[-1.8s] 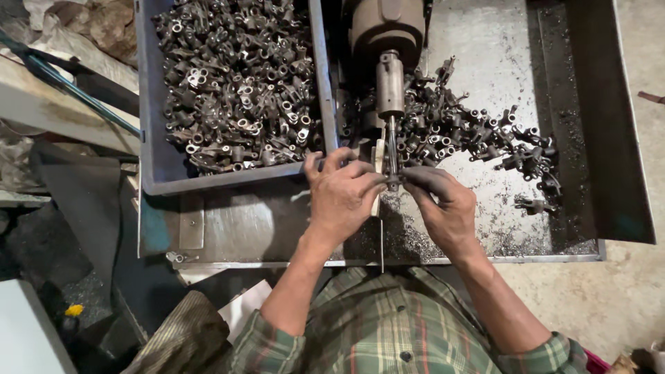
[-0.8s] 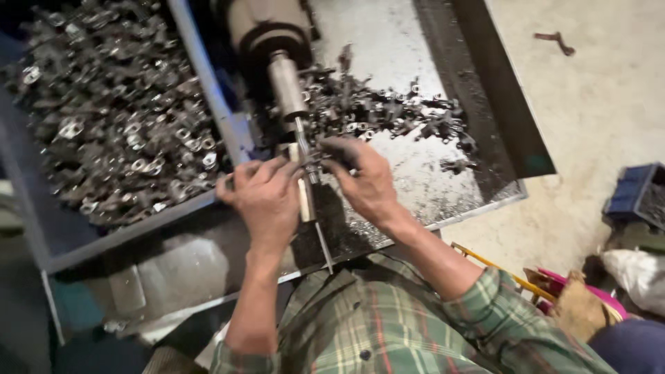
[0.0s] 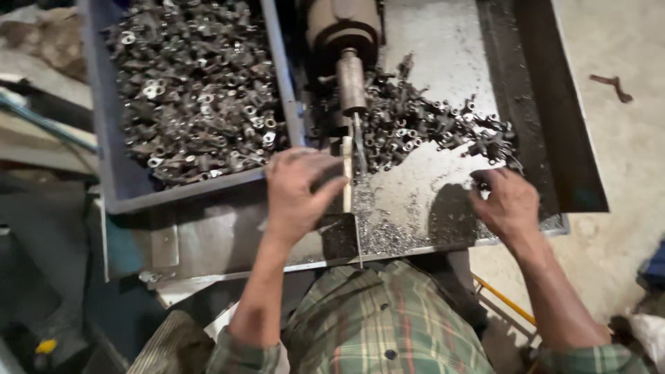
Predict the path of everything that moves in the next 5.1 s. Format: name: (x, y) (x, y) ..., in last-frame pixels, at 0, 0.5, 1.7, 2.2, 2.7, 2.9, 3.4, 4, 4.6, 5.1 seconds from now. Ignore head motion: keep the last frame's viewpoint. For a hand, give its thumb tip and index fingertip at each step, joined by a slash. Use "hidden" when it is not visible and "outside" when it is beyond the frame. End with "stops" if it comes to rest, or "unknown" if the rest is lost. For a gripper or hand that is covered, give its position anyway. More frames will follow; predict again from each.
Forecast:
dark metal rocker arm: (483, 184) (363, 176) (360, 160) (241, 124) hidden hidden hidden hidden hidden hidden
dark metal rocker arm: (514, 168) (514, 168) (514, 168) (515, 170) (485, 174) (379, 193) (363, 172) (363, 162) (363, 198) hidden
dark metal rocker arm: hidden hidden hidden hidden (476, 156) (476, 156) (476, 156) (476, 156) (476, 156) (494, 166)
left hand: (347, 183)/(339, 163) (354, 182)/(353, 175) (347, 168)/(347, 162) (264, 150)/(267, 142) (355, 188)/(347, 171) (358, 194)/(354, 180) (350, 179)/(351, 172) (349, 168)/(351, 161) (339, 198)/(340, 194) (322, 164)/(316, 150)
right hand: (470, 191)/(473, 180) (377, 178)/(374, 161) (375, 162)/(378, 142) (496, 174)/(521, 158) (484, 178)/(492, 168) (403, 194)/(401, 180) (377, 176)/(378, 160) (381, 163)/(383, 146) (391, 205)/(395, 179) (482, 167)/(502, 163)

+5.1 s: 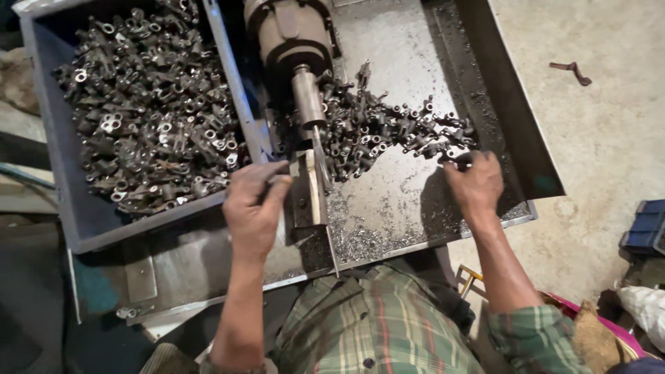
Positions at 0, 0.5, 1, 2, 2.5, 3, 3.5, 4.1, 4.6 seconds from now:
dark metal rocker arm: (458, 161) (370, 196) (331, 192) (326, 169) (326, 172) hidden hidden hidden hidden
dark metal rocker arm: hidden hidden hidden hidden hidden (392, 167) (372, 188) (338, 194) (337, 192)
left hand: (287, 179)/(279, 166) (330, 205)/(317, 185) (327, 201)/(324, 194) (316, 179)/(317, 173) (319, 181)/(318, 175) (260, 173)/(255, 160) (333, 205)/(313, 178) (330, 209)/(320, 183) (329, 202)/(318, 181)
right hand: (448, 163)/(467, 158) (391, 201)/(392, 188) (350, 196)/(349, 187) (346, 169)/(347, 155) (344, 173)/(342, 159) (397, 174)/(395, 157) (382, 191)/(380, 188) (352, 179)/(362, 184) (349, 177)/(360, 186)

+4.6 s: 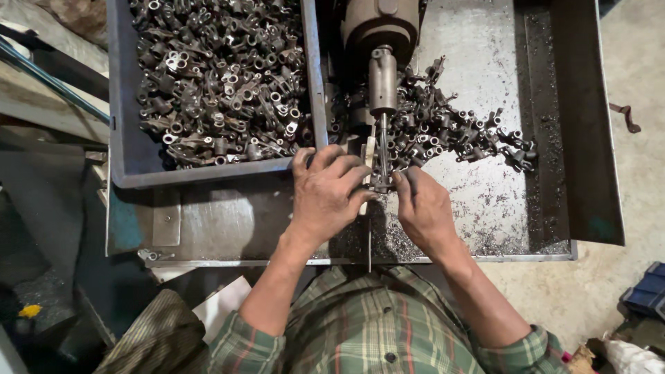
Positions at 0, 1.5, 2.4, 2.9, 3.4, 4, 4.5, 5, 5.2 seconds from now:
dark metal rocker arm: (382, 187) (389, 184) (384, 170) (375, 164) (338, 173) hidden hidden hidden hidden
dark metal rocker arm: hidden hidden hidden hidden hidden (491, 178) (386, 183) (381, 175) (380, 168)
left hand: (374, 195)/(368, 171) (364, 186)/(368, 168) (365, 176)/(370, 161) (367, 180)/(368, 160) (330, 184)/(331, 173) (375, 191)/(364, 162) (375, 193)/(370, 184) (371, 180)/(369, 171) (371, 175)/(370, 166)
right hand: (398, 174)/(405, 186) (395, 191)/(404, 179) (392, 176)/(396, 164) (387, 171)/(388, 156) (435, 191)/(443, 178) (492, 177)/(497, 176) (410, 169)/(399, 187) (390, 160)/(386, 187) (391, 146)/(382, 179)

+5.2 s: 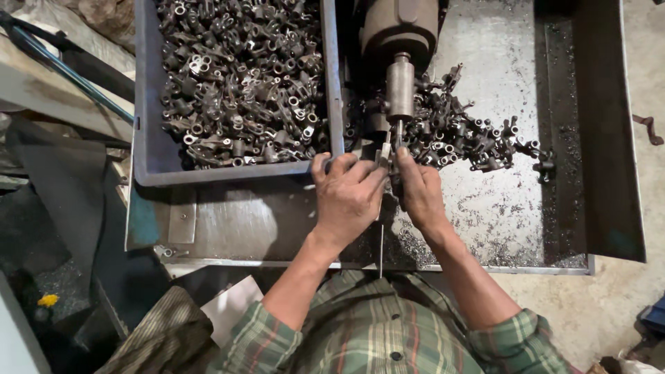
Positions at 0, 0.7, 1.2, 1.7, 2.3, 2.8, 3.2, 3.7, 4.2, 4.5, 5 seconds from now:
dark metal rocker arm: (394, 175) (393, 167) (391, 197) hidden hidden hidden hidden hidden hidden hidden hidden
dark metal rocker arm: hidden hidden hidden (523, 160) (482, 180) (395, 196) (393, 191) (401, 198) (398, 186) (397, 184) (391, 175)
left hand: (384, 181)/(384, 172) (384, 178)/(381, 167) (368, 193)/(365, 184) (372, 178)/(366, 157) (390, 204)/(380, 170) (385, 208)/(382, 170) (382, 204)/(381, 172) (390, 197)/(389, 177) (380, 185)/(382, 171) (378, 182)/(381, 167) (379, 187)/(381, 170)
right hand: (405, 153)/(395, 186) (407, 143)/(379, 154) (427, 176)/(404, 200) (509, 150)/(518, 145) (485, 187)/(481, 186) (418, 197)/(413, 187) (416, 194)/(409, 185) (411, 202)/(416, 179) (415, 193)/(414, 175) (416, 188)/(412, 172) (410, 186)/(408, 168)

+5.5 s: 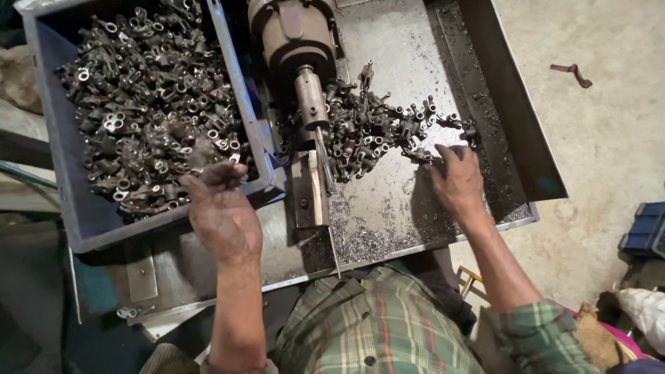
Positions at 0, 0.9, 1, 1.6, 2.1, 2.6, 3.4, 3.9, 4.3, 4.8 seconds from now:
dark metal rocker arm: (420, 156) (338, 185) (338, 181) (332, 171) (332, 193) hidden hidden hidden hidden hidden
dark metal rocker arm: hidden hidden hidden hidden hidden (405, 146) (332, 178) (332, 170) (301, 172) hidden
left hand: (214, 178)/(233, 169) (322, 191)/(321, 184) (322, 188)/(321, 180) (319, 179)/(319, 172) (310, 203)/(306, 196) (327, 197)/(312, 177) (317, 183)/(319, 175) (320, 177)/(320, 172) (288, 187)/(289, 182) (332, 198)/(318, 177)
right hand: (427, 167)/(438, 151) (342, 168)/(344, 191) (339, 159)/(340, 189) (338, 147)/(323, 166) (362, 162)/(360, 187) (398, 149)/(401, 140) (340, 172)/(342, 185) (340, 143)/(326, 161) (374, 164)/(378, 172) (403, 159)/(405, 150)

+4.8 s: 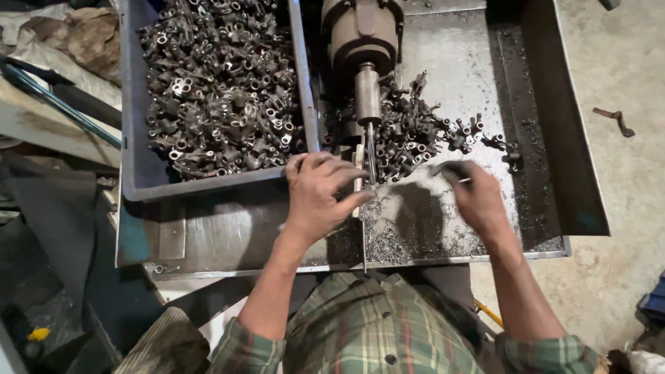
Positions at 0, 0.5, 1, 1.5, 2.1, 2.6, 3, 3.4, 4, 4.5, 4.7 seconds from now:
dark metal rocker arm: (445, 169) (374, 184) (371, 174) (371, 168) (372, 195) hidden hidden hidden hidden hidden hidden
dark metal rocker arm: hidden hidden hidden hidden hidden (448, 132) (453, 135) (427, 170) (374, 194) (373, 191) (373, 185)
left hand: (370, 196)/(360, 174) (364, 187)/(362, 181) (360, 179)/(361, 171) (360, 177)/(360, 168) (359, 196)/(356, 191) (312, 160)/(323, 154) (351, 180)/(348, 168) (378, 212)/(359, 174) (369, 212)/(362, 177) (366, 202)/(361, 173) (366, 197)/(361, 171)
right hand: (442, 173)/(445, 164) (386, 186)/(386, 171) (379, 152)/(363, 178) (381, 148)/(361, 165) (396, 168)/(381, 201) (440, 117)/(455, 118) (449, 135)/(458, 127) (435, 158)/(430, 172) (389, 180)/(389, 195) (387, 177)/(394, 189) (388, 170)/(394, 184)

